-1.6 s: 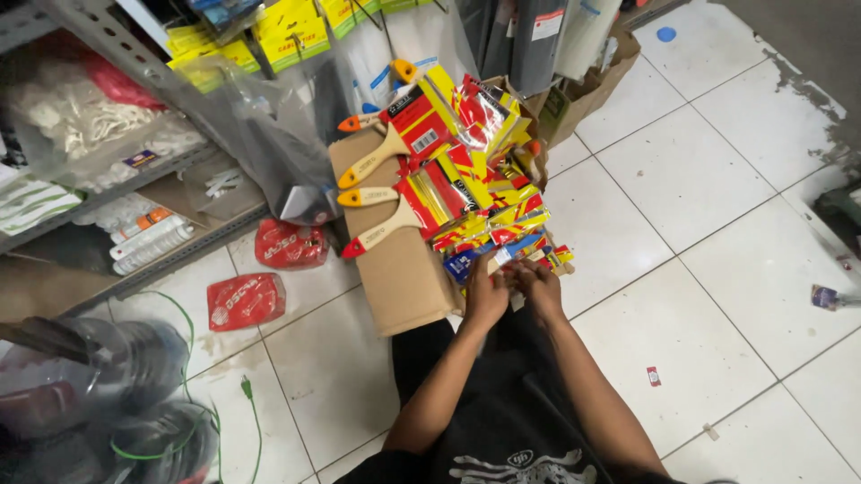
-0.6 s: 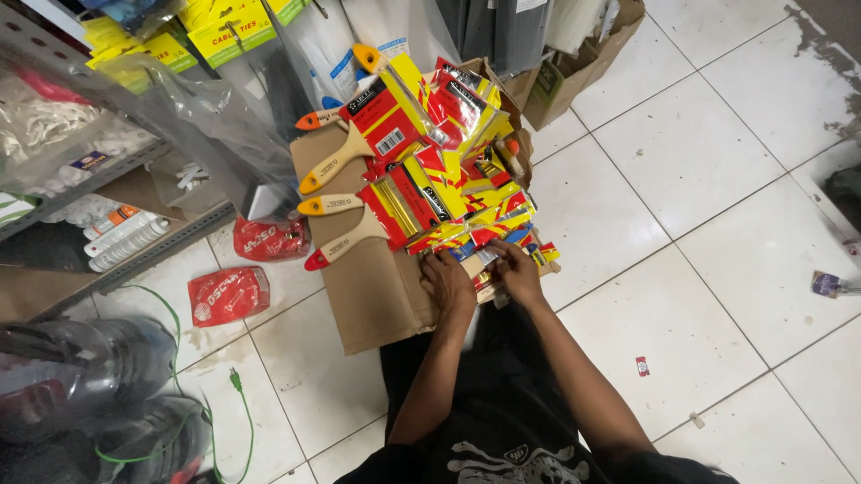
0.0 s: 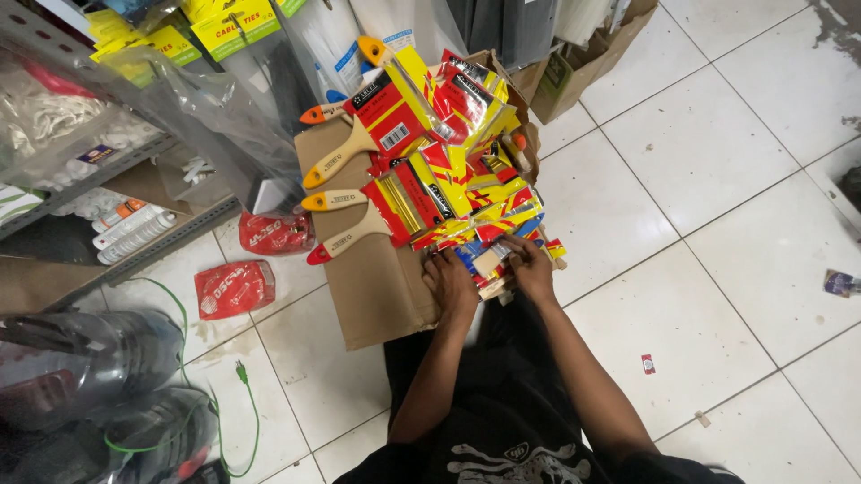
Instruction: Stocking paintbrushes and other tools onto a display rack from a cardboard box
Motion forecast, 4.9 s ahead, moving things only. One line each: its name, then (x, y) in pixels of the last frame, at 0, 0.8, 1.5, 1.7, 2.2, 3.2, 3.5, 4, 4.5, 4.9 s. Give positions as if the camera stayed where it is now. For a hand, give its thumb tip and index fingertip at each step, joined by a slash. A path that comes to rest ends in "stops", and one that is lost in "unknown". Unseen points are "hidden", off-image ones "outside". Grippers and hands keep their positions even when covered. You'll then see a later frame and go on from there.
blue paintbrush in blue sleeve: (471, 253) (483, 256) (505, 261) (506, 260) (522, 275) (432, 329) (390, 360) hidden hidden hidden
left hand: (462, 276)/(450, 252) (476, 271)/(471, 269) (493, 271)/(489, 266) (492, 272)/(490, 264) (503, 302)/(500, 292) (424, 395)/(412, 370) outside/(358, 445) unknown
right hand: (512, 260)/(504, 236) (509, 260)/(506, 241) (527, 238)/(528, 238) (536, 237)/(537, 239) (544, 266)/(544, 268) (420, 404)/(425, 379) outside unknown

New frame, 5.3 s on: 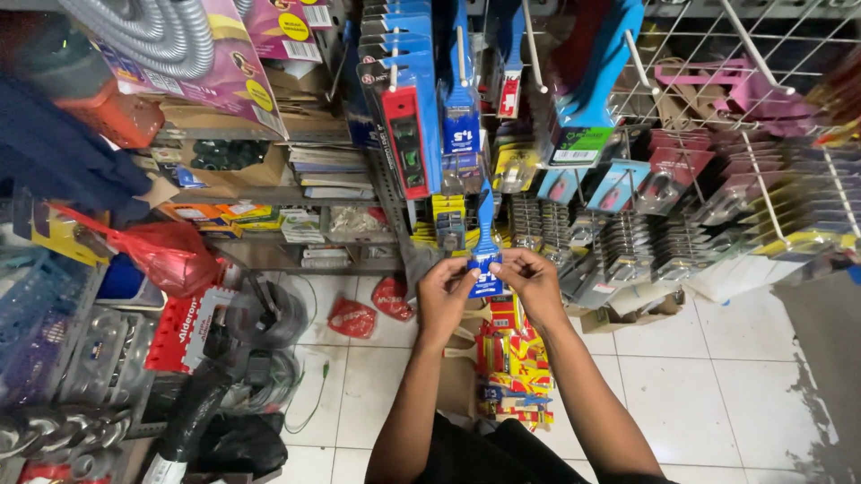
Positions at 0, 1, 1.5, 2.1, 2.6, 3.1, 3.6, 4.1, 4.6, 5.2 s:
blue paintbrush in blue sleeve: (486, 243) (491, 137) (477, 139) (471, 120) (478, 116) (461, 113) (461, 113) (461, 113) (461, 113) hidden
left hand: (480, 275)/(471, 261) (465, 165)/(451, 139) (457, 166)/(442, 143) (457, 167)/(440, 128) (458, 180)/(451, 147) (460, 228)/(464, 213) (501, 299)/(505, 289) (498, 342)/(500, 328) (447, 385)/(450, 373) (463, 403)/(464, 394)
right hand: (491, 268)/(495, 254) (481, 150)/(493, 135) (467, 146)/(479, 129) (464, 126)/(477, 112) (468, 133)/(482, 122) (506, 217)/(518, 201) (533, 313)/(538, 299) (532, 348)/(539, 339) (485, 393)/(494, 385) (499, 405)/(505, 402)

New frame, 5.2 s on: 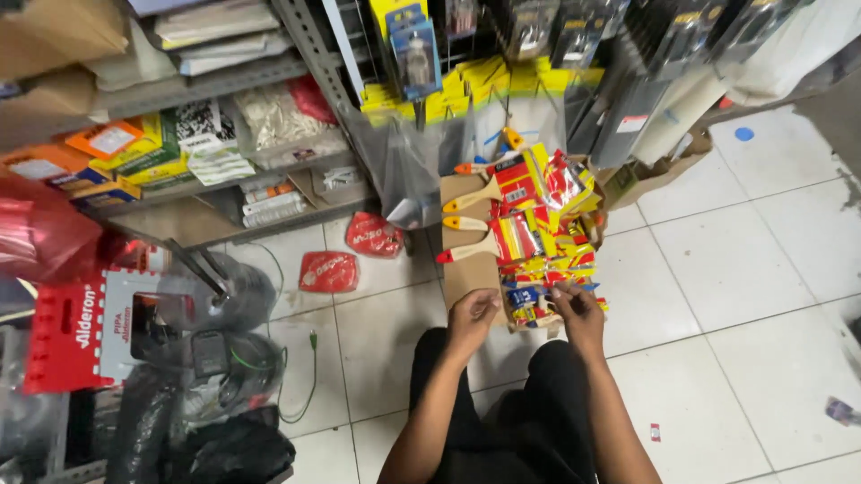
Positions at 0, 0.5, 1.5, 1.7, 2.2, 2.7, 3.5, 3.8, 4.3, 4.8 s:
blue paintbrush in blue sleeve: (533, 293) (533, 293) (533, 293) (533, 293) (533, 293) (533, 293) (533, 293) (531, 293) (537, 284) (569, 286)
left hand: (499, 304)/(497, 293) (490, 312)/(490, 302) (537, 280)/(540, 277) (538, 284)/(539, 279) (536, 294)/(532, 287) (525, 293)/(522, 290) (520, 304)/(510, 286) (523, 297)/(517, 288) (523, 283)/(527, 276) (549, 293)/(554, 278)
right hand: (555, 291)/(560, 286) (528, 306)/(532, 298) (578, 285)/(581, 279) (583, 287)/(587, 280) (586, 289)/(591, 281) (577, 293)/(583, 283) (577, 285)/(588, 277) (578, 285)/(588, 277) (580, 283)/(585, 275) (606, 269)/(599, 269)

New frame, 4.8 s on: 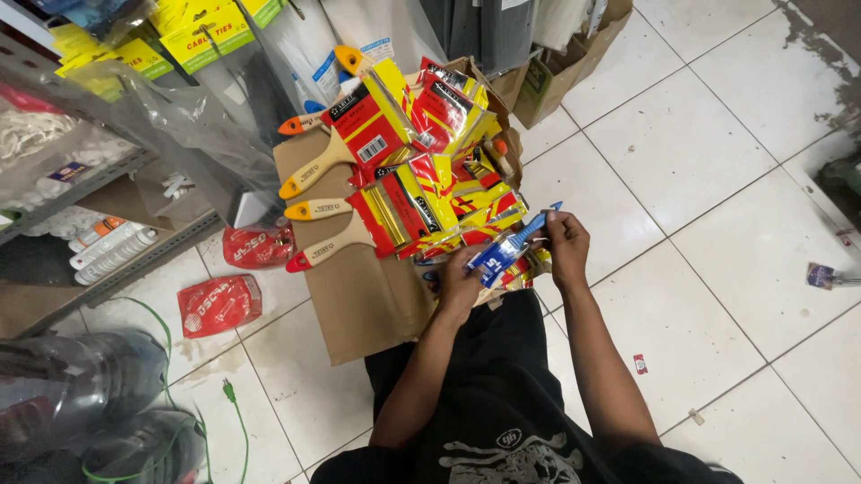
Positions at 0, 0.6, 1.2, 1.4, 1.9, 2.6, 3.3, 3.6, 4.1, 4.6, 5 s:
blue paintbrush in blue sleeve: (510, 247) (517, 235) (493, 233) (476, 235) (412, 285) (282, 347) outside hidden hidden hidden hidden
left hand: (483, 267)/(485, 244) (510, 271)/(500, 253) (490, 271)/(477, 250) (475, 276)/(461, 254) (420, 324)/(403, 305) (303, 382)/(289, 367) outside unknown
right hand: (550, 212)/(542, 214) (521, 209)/(524, 205) (500, 217)/(498, 209) (505, 220)/(489, 217) (429, 291)/(429, 288) (293, 353)/(295, 350) outside unknown

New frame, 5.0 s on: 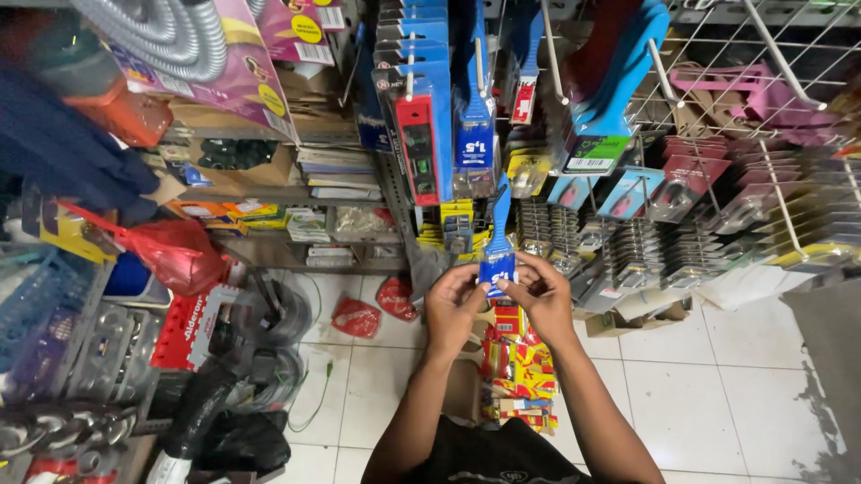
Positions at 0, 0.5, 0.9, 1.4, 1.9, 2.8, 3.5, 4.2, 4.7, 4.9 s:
blue paintbrush in blue sleeve: (499, 243) (503, 179) (494, 161) (488, 160) (488, 153) (491, 128) (472, 134) stops
left hand: (493, 288)/(483, 267) (481, 225)/(476, 197) (473, 208)/(465, 182) (471, 206)/(464, 181) (457, 194)/(452, 162) (475, 192)/(458, 149) (472, 223)/(460, 187) (510, 296)/(507, 277) (506, 334)/(506, 319) (493, 348)/(496, 334)
right hand: (501, 284)/(514, 249) (494, 216)/(517, 183) (480, 196)/(501, 164) (479, 194)/(498, 164) (488, 183)/(496, 169) (487, 155)/(499, 150) (491, 193)/(503, 182) (551, 287)/(558, 277) (554, 325)/(559, 315) (554, 346)/(560, 337)

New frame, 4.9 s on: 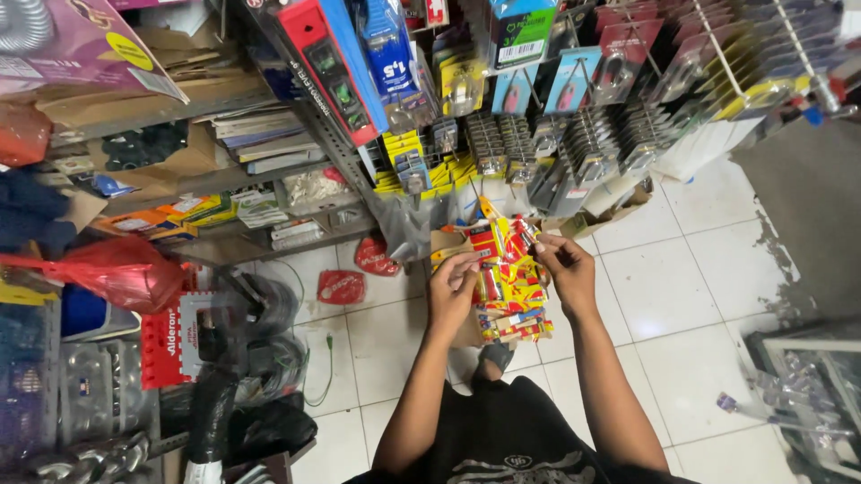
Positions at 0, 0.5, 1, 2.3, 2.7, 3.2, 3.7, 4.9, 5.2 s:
blue paintbrush with bare bristles: (519, 317) (519, 317) (519, 317) (515, 321) (518, 314) (522, 310) (524, 311) (549, 313) (550, 311)
left hand: (477, 268)/(477, 254) (462, 324)/(464, 312) (494, 344)/(497, 335) (510, 329)/(510, 320) (511, 319)/(511, 313) (509, 315)/(508, 309) (511, 316)/(511, 313) (542, 323)/(539, 313) (546, 322)/(542, 312)
right hand: (537, 248)/(541, 238) (543, 315)/(549, 308) (555, 340)/(560, 334) (524, 322)/(529, 319) (533, 313)/(537, 312) (541, 303)/(544, 299) (543, 304)/(545, 302) (551, 317)/(553, 309) (548, 321)/(552, 311)

